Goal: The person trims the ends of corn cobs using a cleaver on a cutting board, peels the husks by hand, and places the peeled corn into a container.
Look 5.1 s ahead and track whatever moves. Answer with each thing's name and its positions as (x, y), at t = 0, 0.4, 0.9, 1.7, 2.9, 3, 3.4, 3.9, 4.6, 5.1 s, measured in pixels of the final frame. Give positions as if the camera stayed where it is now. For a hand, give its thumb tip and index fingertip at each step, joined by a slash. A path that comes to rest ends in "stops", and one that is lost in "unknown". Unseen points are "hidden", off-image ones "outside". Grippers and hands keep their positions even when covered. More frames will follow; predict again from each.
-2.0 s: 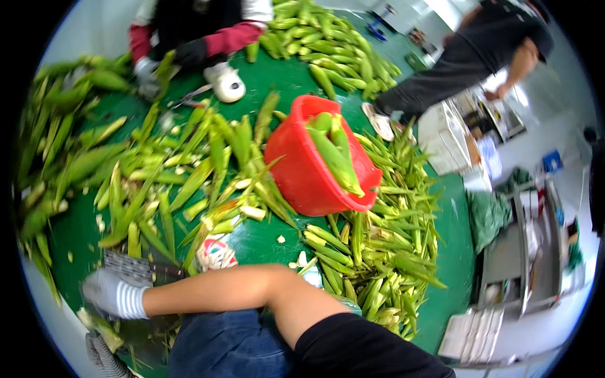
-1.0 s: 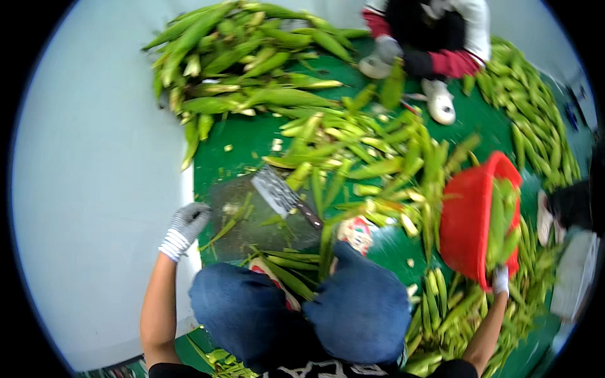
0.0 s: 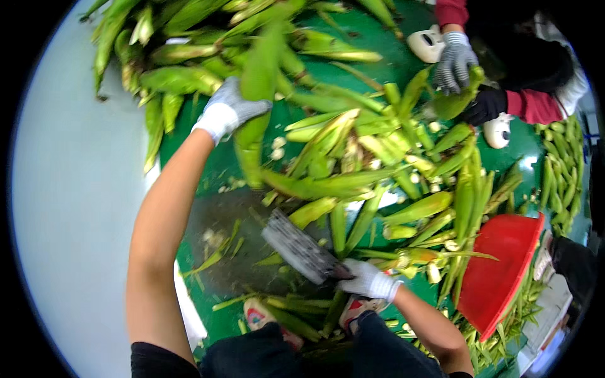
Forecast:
cleaver with patterned blade: (304, 251) (311, 258) (283, 236) (267, 222) (287, 239) (291, 234) (301, 240) (270, 236) (288, 235) (288, 235)
green corn cob: (257, 90) (209, 229) (229, 263) (237, 251) (255, 278) (249, 279) (234, 251) (254, 263) (243, 293) (209, 323)
left hand: (259, 107)/(248, 88) (180, 245)/(195, 230) (237, 294)/(222, 279) (213, 290)/(199, 262) (244, 316)/(225, 292) (229, 310)/(216, 287) (247, 262)/(212, 243) (250, 290)/(241, 252) (254, 313)/(223, 284) (211, 339)/(199, 330)
right hand: (339, 286)/(342, 272) (351, 298)/(361, 285) (310, 260)/(318, 249) (292, 253)/(297, 241) (320, 273)/(324, 263) (319, 272)/(326, 260) (324, 281)/(334, 264) (300, 274)/(309, 261) (257, 320)/(264, 306) (227, 331)/(226, 330)

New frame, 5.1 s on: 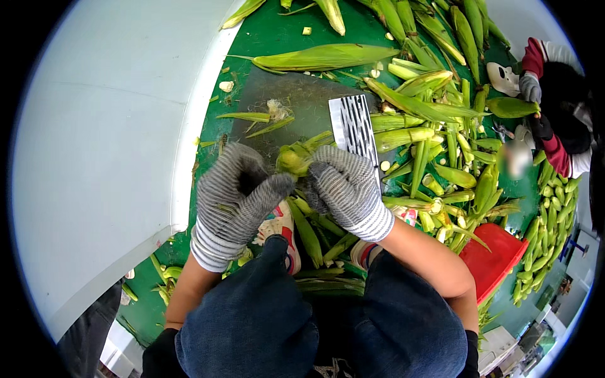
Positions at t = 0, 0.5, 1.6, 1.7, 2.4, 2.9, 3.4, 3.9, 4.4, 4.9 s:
cleaver with patterned blade: (355, 137) (355, 137) (355, 137) (355, 137) (355, 137) (355, 137) (355, 140) (358, 132) (352, 112) (304, 131)
green corn cob: (293, 163) (282, 170) (517, 263) (533, 262) hidden hidden hidden hidden hidden hidden
green corn cob: (320, 58) (320, 58) (320, 58) (334, 46) (312, 134) (307, 134) (290, 141) (283, 134) (276, 133) (279, 196)
left hand: (291, 183)/(265, 172) (249, 165)/(257, 172) (318, 59)/(318, 38) (308, 51)/(304, 34) (292, 96)/(292, 100) (260, 153)/(266, 130) (248, 181)/(242, 165) (243, 162)/(230, 157) (234, 159)/(227, 152) (216, 218)/(213, 191)
right hand: (311, 181)/(306, 181) (315, 186)/(312, 190) (537, 311)/(537, 306) (543, 299)/(542, 295) (492, 277)/(498, 274) (363, 161)/(362, 144) (368, 190)/(385, 176) (377, 191)/(387, 186) (354, 158)/(359, 155) (345, 174)/(356, 158)

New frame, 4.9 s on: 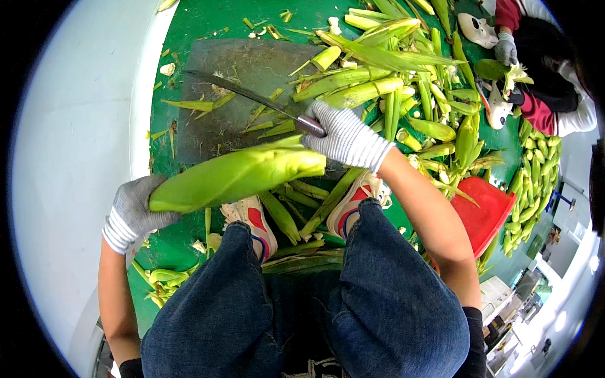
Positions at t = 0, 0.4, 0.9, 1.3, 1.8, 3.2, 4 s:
cleaver with patterned blade: (253, 98) (308, 100) (288, 81) (322, 97) (318, 88) (327, 81) (327, 81)
green corn cob: (236, 177) (218, 119) (225, 119) (246, 123) (254, 114) (275, 109) (233, 129)
left hand: (175, 216)/(167, 187) (179, 169)/(167, 153) (197, 158)/(177, 138) (201, 105)/(204, 71) (250, 130)/(250, 84) (281, 141)/(261, 80) (205, 135)/(195, 145)
right hand: (308, 139)/(318, 119) (333, 161)/(351, 155) (309, 122)/(320, 120) (333, 146)/(344, 143) (330, 146)/(343, 140) (311, 111)/(308, 90) (240, 138)/(237, 134)

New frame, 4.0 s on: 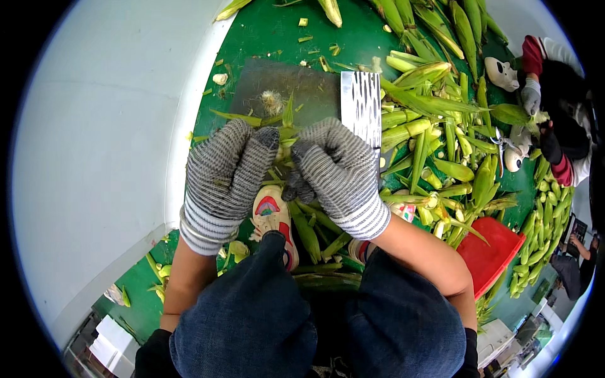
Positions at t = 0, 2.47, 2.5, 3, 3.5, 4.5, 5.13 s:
cleaver with patterned blade: (362, 115) (362, 115) (362, 115) (361, 133) (443, 136) (346, 116) (509, 72)
green corn cob: (285, 146) (518, 280) (518, 280) hidden hidden hidden hidden
green corn cob: (330, 9) (330, 9) (330, 9) outside (327, 119) (279, 160) (272, 140)
left hand: (272, 146)/(260, 153) (253, 27)/(248, 18) (274, 28)/(271, 13) outside/(299, 2) (308, 141)/(318, 121) (240, 199)/(228, 169) (228, 182)/(219, 149)
right hand: (301, 154)/(299, 151) (464, 224)/(468, 215) (444, 213)/(450, 202) (369, 184)/(374, 177) (426, 205)/(432, 198) (358, 171)/(368, 168) (377, 109)/(379, 112)

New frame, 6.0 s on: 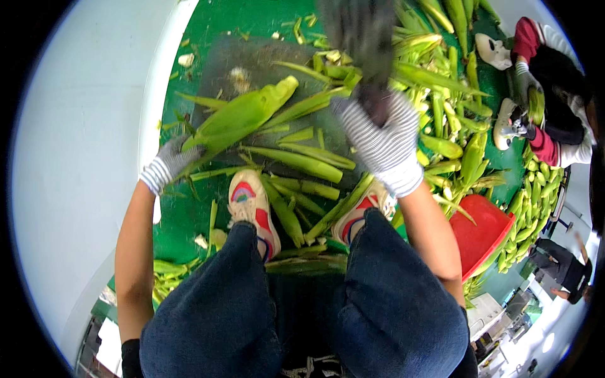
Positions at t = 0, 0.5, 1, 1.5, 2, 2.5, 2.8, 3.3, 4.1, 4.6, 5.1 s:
cleaver with patterned blade: (361, 43) (340, 86) (331, 89) (329, 96) (295, 73) (341, 91) (330, 90) (318, 78) (336, 93) stops
green corn cob: (236, 118) (234, 133) (237, 159) (246, 101) (238, 104) (276, 113) (284, 96) (285, 117) (267, 136) (246, 159) (206, 160)
left hand: (202, 151)/(193, 137) (196, 169)/(199, 163) (172, 201)/(184, 177) (211, 138)/(206, 126) (205, 132)/(201, 119) (264, 102)/(245, 66) (266, 138)/(265, 88) (255, 150)/(273, 104) (287, 152)/(260, 102) (270, 174)/(256, 120) (198, 155)/(205, 152)
right hand: (332, 115)/(348, 118) (354, 137)/(368, 116) (323, 160)/(317, 147) (354, 144)/(356, 138) (315, 118)/(323, 113) (345, 147)/(359, 145) (342, 151)/(356, 145) (330, 138)/(340, 136) (299, 164)/(296, 146) (270, 162)/(284, 161) (261, 144)/(260, 158)

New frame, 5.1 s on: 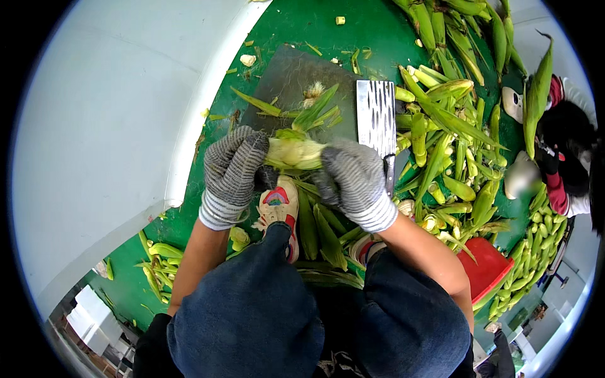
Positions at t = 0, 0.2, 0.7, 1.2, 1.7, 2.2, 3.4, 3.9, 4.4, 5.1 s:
cleaver with patterned blade: (377, 125) (377, 125) (377, 125) (377, 125) (377, 125) (377, 125) (416, 164) (368, 124) (368, 115) (346, 99)
green corn cob: (295, 153) (312, 149) (336, 191) (464, 230) (488, 310) hidden hidden hidden hidden hidden
green corn cob: hidden hidden hidden hidden hidden outside (330, 124) (325, 132) (321, 132) (294, 157)
left hand: (265, 149)/(270, 149) (274, 140)/(277, 135) (324, 202)/(313, 205) (399, 243)/(400, 218) (257, 108)/(260, 105) (326, 39)/(316, 33) (264, 123)/(272, 94) (278, 164)/(253, 155) (277, 157)/(254, 142) (256, 167)/(245, 177)
right hand: (327, 154)/(320, 166) (350, 160)/(347, 165) (355, 181)/(356, 178) (462, 246)/(472, 234) (482, 329)/(477, 332) (409, 223)/(423, 211) (408, 234)/(418, 226) (378, 177)/(389, 177) (375, 164)/(379, 156) (363, 180)/(373, 174)

